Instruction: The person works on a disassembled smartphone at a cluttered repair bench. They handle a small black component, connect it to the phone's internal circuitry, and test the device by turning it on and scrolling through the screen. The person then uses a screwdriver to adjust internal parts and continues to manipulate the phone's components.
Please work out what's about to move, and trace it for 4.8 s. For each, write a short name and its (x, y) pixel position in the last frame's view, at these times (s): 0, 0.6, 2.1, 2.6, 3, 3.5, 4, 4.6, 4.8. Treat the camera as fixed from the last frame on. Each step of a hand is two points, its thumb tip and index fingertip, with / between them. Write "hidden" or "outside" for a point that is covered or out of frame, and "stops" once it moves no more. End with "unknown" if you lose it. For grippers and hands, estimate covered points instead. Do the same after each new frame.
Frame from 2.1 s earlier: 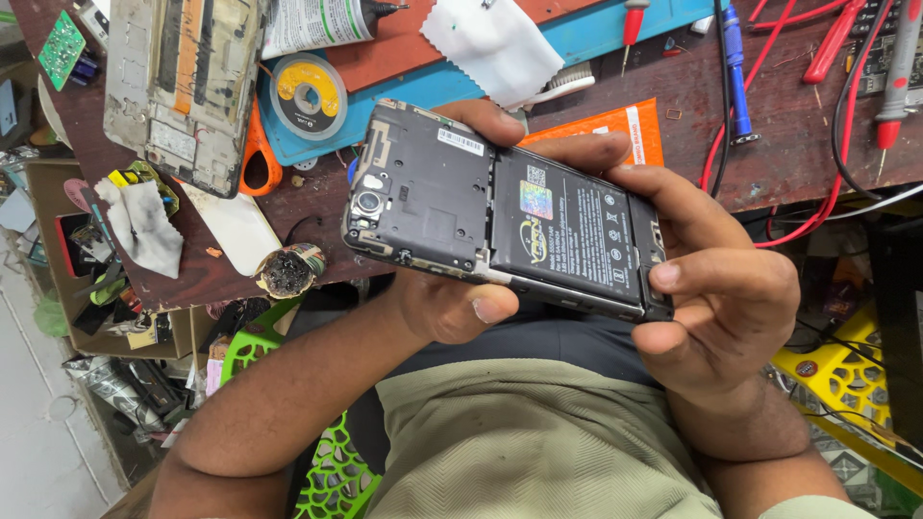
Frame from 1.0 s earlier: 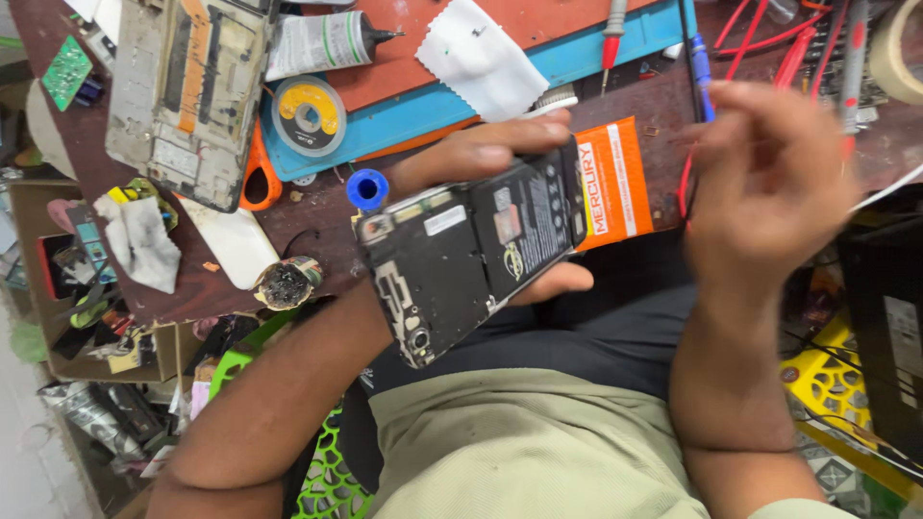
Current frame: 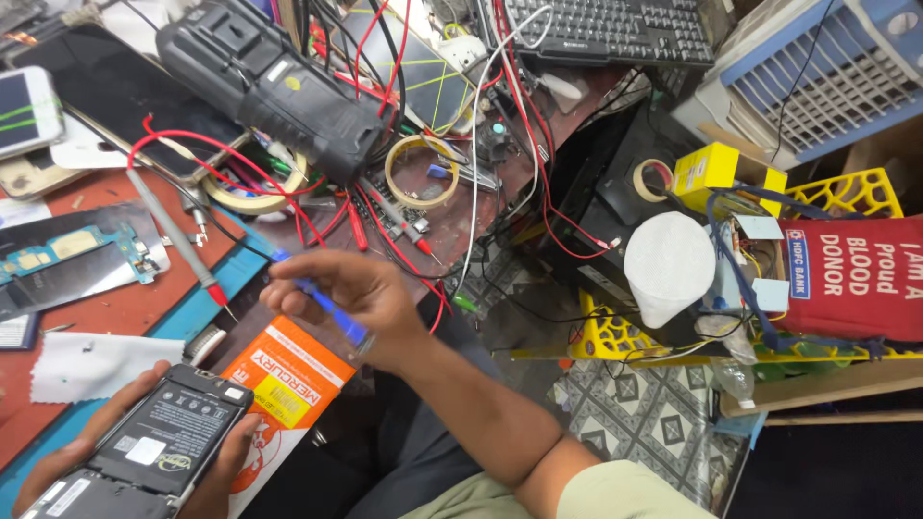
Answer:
opened black smartphone: (144, 464) (149, 483) (214, 459) (224, 463) (214, 467) (217, 466) (193, 464) (176, 469) (176, 474)
blue precision screwdriver: (320, 300) (282, 353) (275, 362) (265, 416) (293, 354) (273, 443) (295, 343) (313, 246) (310, 253)
black plastic speaker housing: (212, 383) (214, 381) (253, 352) (258, 350) (264, 351) (252, 347) (267, 326) stops
left hand: (210, 429)/(163, 369) (111, 449)/(162, 373) (291, 403)/(174, 442) (287, 412)/(182, 447) (297, 411)/(174, 452) (272, 421)/(183, 446) (287, 402)/(151, 443) (290, 407)/(117, 433) (288, 412)/(114, 437)
right hand: (302, 305)/(279, 280) (257, 365)/(249, 354) (266, 371)/(259, 360) (263, 394)/(248, 379) (297, 354)/(294, 346) (250, 416)/(239, 399) (285, 322)/(276, 311) (350, 221)/(355, 199) (308, 152)/(288, 139)

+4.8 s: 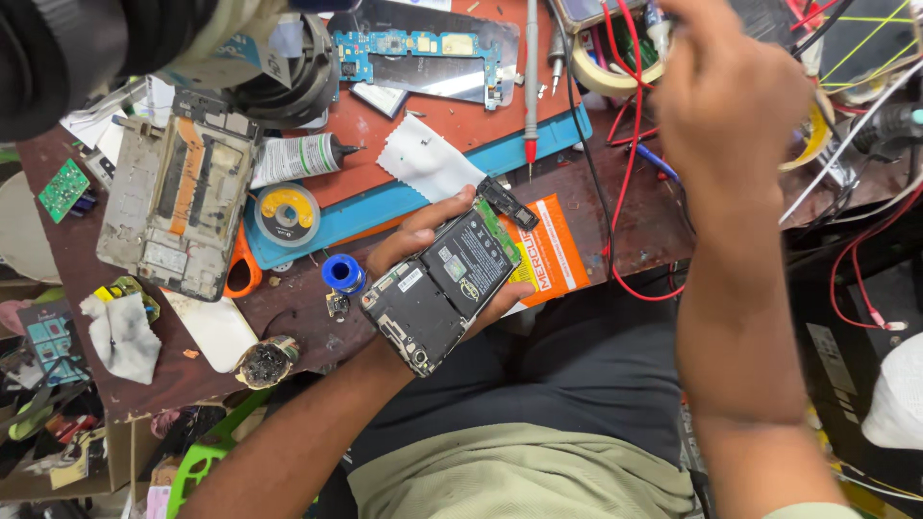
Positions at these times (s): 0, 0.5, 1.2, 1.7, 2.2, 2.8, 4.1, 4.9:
opened black smartphone: (441, 288) (436, 290) (428, 287) (436, 273) (446, 276) (441, 263) (446, 259) (453, 263)
small silver and black speaker component: hidden hidden hidden hidden hidden (641, 213) (589, 237) (580, 243)
left hand: (527, 293)/(431, 233) (521, 294)/(424, 237) (518, 298)/(420, 227) (528, 296)/(430, 217) (534, 308)/(448, 222) (536, 312)/(446, 195) (549, 302)/(488, 189) (551, 311)/(476, 191)
right hand: (687, 51)/(674, 27) outside outside (596, 203)/(604, 190) (586, 144)/(603, 118) (672, 210)/(625, 215) (602, 243)/(604, 228) (586, 259)/(581, 232)

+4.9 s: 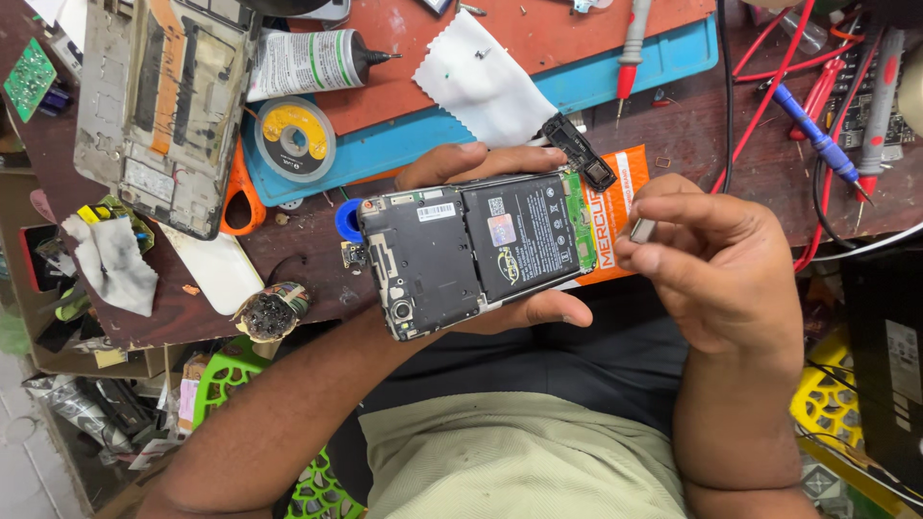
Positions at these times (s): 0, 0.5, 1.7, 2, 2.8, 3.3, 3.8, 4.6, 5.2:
opened black smartphone: (476, 249) (476, 250) (486, 248) (489, 252) (493, 258) (492, 258) (494, 262) (501, 278) (508, 280)
small silver and black speaker component: (643, 231) (637, 231) (601, 249) (600, 250) (599, 250) (599, 249) (596, 251) (598, 260) (599, 260)
left hand: (592, 320)/(519, 160) (590, 323)/(505, 156) (599, 316)/(532, 166) (602, 317)/(532, 163) (603, 323)/(516, 160) (600, 322)/(514, 159) (596, 326)/(520, 170) (600, 338)/(529, 188) (595, 339)/(533, 188)
right hand: (646, 252)/(648, 216) (647, 238)/(651, 219) (613, 260)/(608, 224) (613, 262)/(606, 225) (613, 262)/(606, 225) (612, 261)/(607, 226) (609, 264)/(604, 231) (612, 272)/(607, 236) (610, 275)/(603, 239)

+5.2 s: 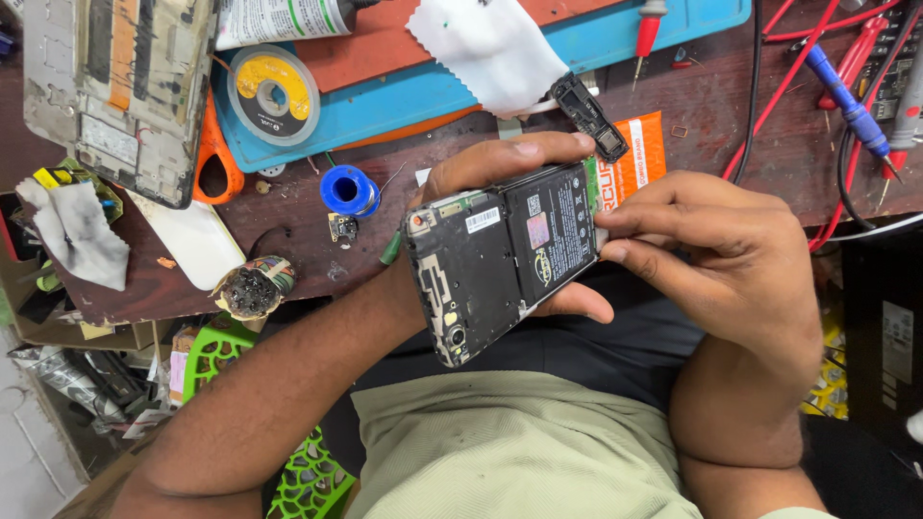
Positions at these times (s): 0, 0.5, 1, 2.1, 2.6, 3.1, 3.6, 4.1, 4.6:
left hand: (596, 321)/(536, 154) (598, 321)/(538, 153) (600, 322)/(537, 156) (600, 322)/(540, 153) (596, 320)/(534, 157) (592, 323)/(542, 174) (591, 328)/(546, 181) stops

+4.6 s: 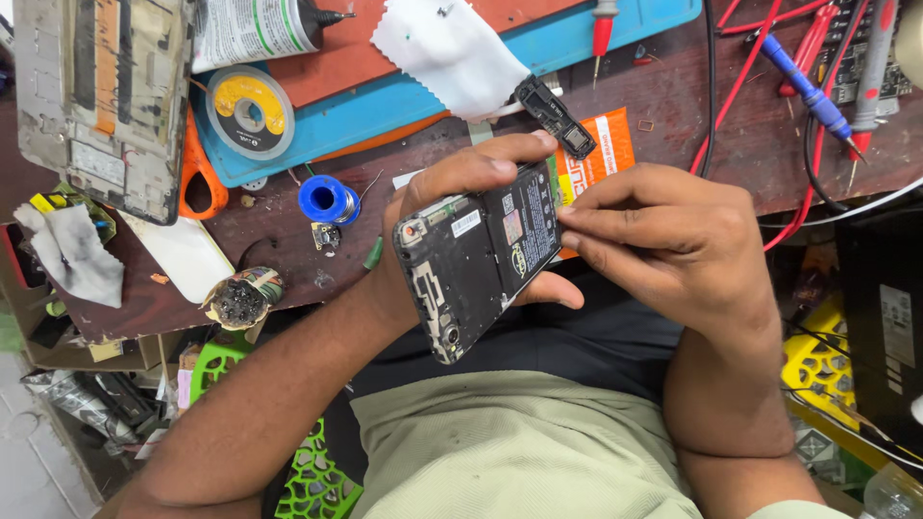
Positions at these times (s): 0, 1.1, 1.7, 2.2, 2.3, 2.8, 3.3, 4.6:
opened black smartphone: (483, 252) (491, 250) (492, 236) (491, 224) (490, 225) (489, 219) (467, 206) (457, 221)
small silver and black speaker component: hidden hidden (581, 223) (596, 190) (601, 177) (815, 126) (634, 174) (587, 176)
left hand: (565, 308)/(504, 172) (562, 309)/(512, 174) (563, 297)/(506, 149) (573, 288)/(510, 133) (573, 287)/(507, 132) (577, 282)/(493, 128) (563, 246)/(473, 147) (568, 273)/(453, 124)
right hand: (582, 240)/(570, 211) (580, 239)/(569, 209) (596, 231)/(600, 217) (598, 195)/(615, 180) (602, 185)/(616, 165) (792, 130)/(823, 105) (637, 185)/(651, 159) (595, 187)/(595, 150)

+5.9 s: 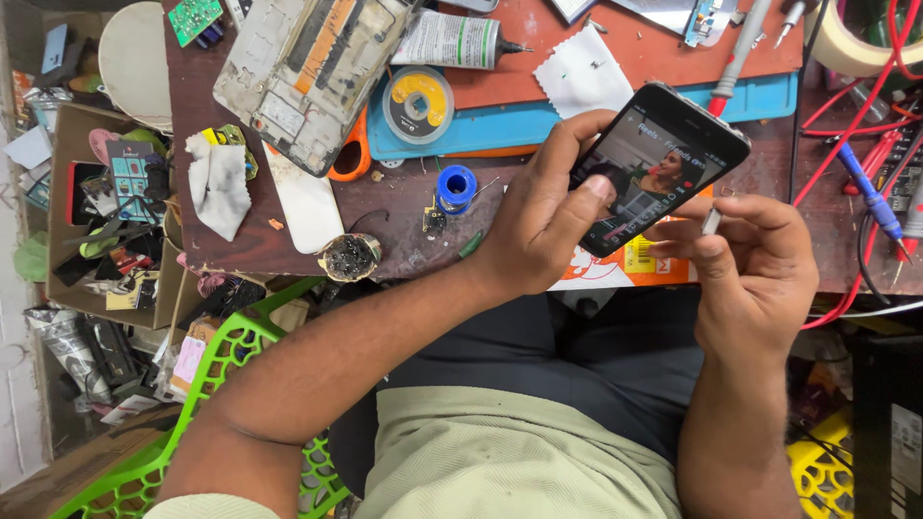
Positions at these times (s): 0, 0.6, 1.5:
left hand: (596, 183)/(606, 129) (575, 204)/(604, 116) (584, 198)/(605, 116)

